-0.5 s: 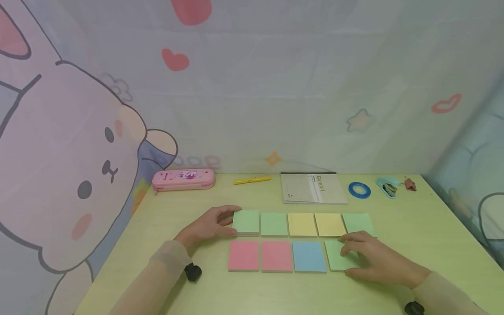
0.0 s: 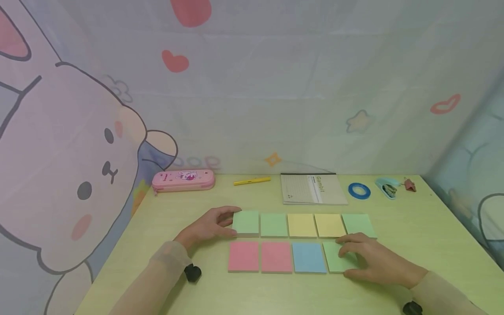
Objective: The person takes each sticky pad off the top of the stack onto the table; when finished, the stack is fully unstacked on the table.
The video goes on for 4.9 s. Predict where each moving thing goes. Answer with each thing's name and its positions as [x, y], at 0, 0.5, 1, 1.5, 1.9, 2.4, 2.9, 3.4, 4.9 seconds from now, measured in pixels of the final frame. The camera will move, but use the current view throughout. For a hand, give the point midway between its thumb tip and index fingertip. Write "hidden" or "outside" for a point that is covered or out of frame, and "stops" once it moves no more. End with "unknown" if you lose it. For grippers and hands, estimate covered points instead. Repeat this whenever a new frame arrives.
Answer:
light green sticky pad: [246, 221] [246, 221] [246, 221] [246, 221] [246, 222] [250, 222] [307, 219] [368, 244] [376, 257]
right hand: [334, 259] [334, 260] [312, 236] [255, 218] [245, 220] [249, 218] [302, 218] [359, 242] [367, 255]

